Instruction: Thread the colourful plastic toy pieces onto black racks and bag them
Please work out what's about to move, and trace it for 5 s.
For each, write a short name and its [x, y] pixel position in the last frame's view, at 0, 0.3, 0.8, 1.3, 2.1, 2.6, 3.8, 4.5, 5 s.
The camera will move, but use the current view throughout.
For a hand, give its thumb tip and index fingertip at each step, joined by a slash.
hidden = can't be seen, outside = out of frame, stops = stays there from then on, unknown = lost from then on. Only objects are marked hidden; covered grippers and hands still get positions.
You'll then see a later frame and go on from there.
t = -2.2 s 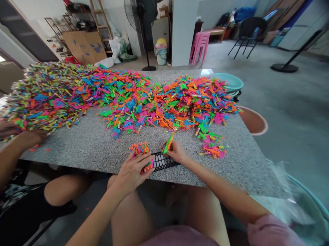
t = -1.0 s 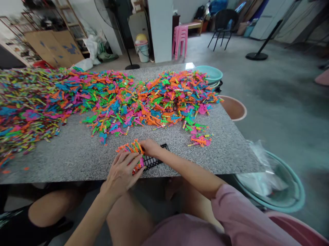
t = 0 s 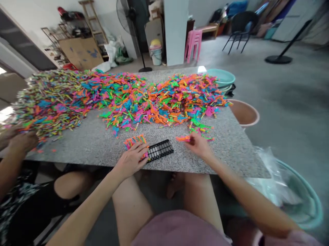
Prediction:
orange and pink toy pieces: [185, 139] [158, 149] [146, 151] hidden hidden hidden hidden hidden hidden
pink and green toy pieces: hidden [200, 138] [200, 138] [199, 137] [159, 142] [146, 140] hidden hidden hidden
green and pink toy pieces: hidden hidden hidden hidden [192, 132] [192, 132] [154, 153] hidden hidden
green and pink toy pieces: hidden hidden hidden hidden [200, 127] [200, 127] [200, 127] [197, 126] [193, 139]
left hand: [147, 157]/[150, 152] [147, 157]/[151, 150] [145, 157]/[151, 141] [150, 155]/[150, 147] [147, 157]/[147, 151] [147, 157]/[150, 149] [147, 156]/[150, 147] [150, 157]/[149, 148] [147, 158]/[149, 150]
right hand: [184, 145]/[185, 142] [153, 158]/[154, 157] [151, 156]/[150, 154] [199, 152]/[194, 153] [153, 148]/[152, 146] [144, 144]/[143, 145] [153, 158]/[153, 158] [208, 131]/[204, 130] [194, 134]/[191, 137]

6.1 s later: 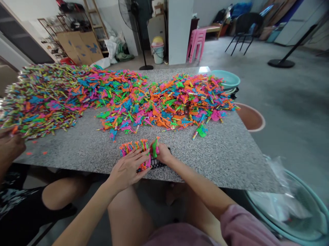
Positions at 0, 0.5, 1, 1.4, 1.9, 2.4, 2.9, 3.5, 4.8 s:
green and pink toy pieces: [155, 148] [146, 147] hidden hidden hidden hidden hidden hidden hidden
green and blue toy pieces: [201, 131] [201, 131] [199, 132] [185, 147] [151, 159] [150, 160] [147, 163] [148, 161] hidden
orange and blue toy pieces: hidden hidden hidden hidden hidden hidden [184, 134] [154, 146] hidden
left hand: [148, 168]/[151, 159] [150, 165]/[153, 160] [150, 163]/[153, 158] [151, 165]/[153, 155] [148, 163]/[153, 150] [152, 163]/[153, 152] [148, 165]/[151, 156] stops
right hand: [153, 153]/[150, 150] [150, 152]/[145, 150] [196, 142]/[197, 140] [180, 157]/[181, 157] [154, 165]/[151, 162] [174, 137]/[175, 131] [185, 140]/[187, 141] [151, 152]/[150, 150] [177, 144]/[179, 145]

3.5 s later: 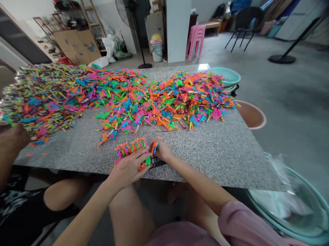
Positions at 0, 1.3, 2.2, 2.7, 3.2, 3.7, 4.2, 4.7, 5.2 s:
orange and green toy pieces: hidden [174, 136] [164, 150] [151, 156] [150, 156] [150, 159] hidden hidden hidden
blue and pink toy pieces: hidden hidden hidden hidden hidden [199, 127] [156, 148] [149, 147] hidden
right hand: [152, 152]/[150, 150] [177, 143]/[180, 144] [162, 166]/[164, 162] [152, 162]/[153, 161] [182, 129]/[186, 125] [194, 137]/[195, 138] [153, 152]/[151, 149] [151, 150]/[147, 148] [194, 147]/[194, 144]

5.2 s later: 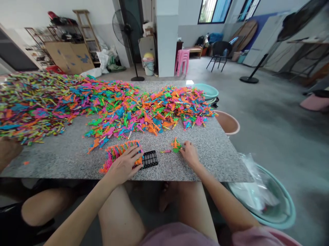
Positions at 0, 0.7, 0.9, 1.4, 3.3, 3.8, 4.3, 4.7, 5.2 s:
black plastic rack: [141, 161] [140, 160] [139, 160] [136, 159] [135, 160] [135, 160] [136, 160] [135, 158] [133, 167]
green and orange toy pieces: [176, 146] [156, 157] [146, 157] [145, 155] hidden hidden hidden hidden hidden
orange and blue toy pieces: hidden hidden hidden hidden [155, 133] [152, 139] hidden hidden hidden
orange toy piece: hidden hidden hidden hidden hidden hidden hidden [150, 129] [158, 149]
right hand: [182, 149]/[182, 147] [149, 166]/[151, 166] [145, 165]/[145, 162] [146, 162]/[145, 160] [164, 137]/[163, 137] [146, 148]/[146, 143] [139, 149]/[136, 146] [148, 140]/[147, 137] [161, 147]/[158, 145]

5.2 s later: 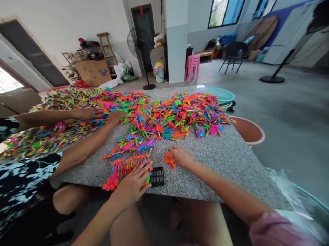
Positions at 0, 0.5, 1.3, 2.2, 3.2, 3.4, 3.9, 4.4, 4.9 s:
pink and blue toy pieces: hidden hidden [161, 148] hidden [151, 171] stops
pink and green toy pieces: hidden hidden hidden hidden [166, 156] [168, 156] [154, 161] [153, 161] [153, 158]
left hand: [149, 185]/[153, 177] [149, 186]/[154, 176] [150, 182]/[154, 170] [153, 177]/[155, 168] [150, 179]/[152, 170] stops
right hand: [173, 158]/[170, 155] [142, 124]/[141, 123] [170, 152]/[169, 153] unknown

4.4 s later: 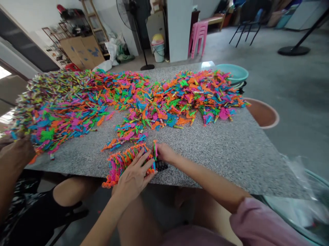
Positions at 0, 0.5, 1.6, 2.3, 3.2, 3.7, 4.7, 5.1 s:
blue and green toy pieces: hidden hidden hidden [165, 154] [155, 162] stops
orange toy pieces: hidden hidden hidden hidden [179, 126] [178, 133] [168, 143] [168, 139]

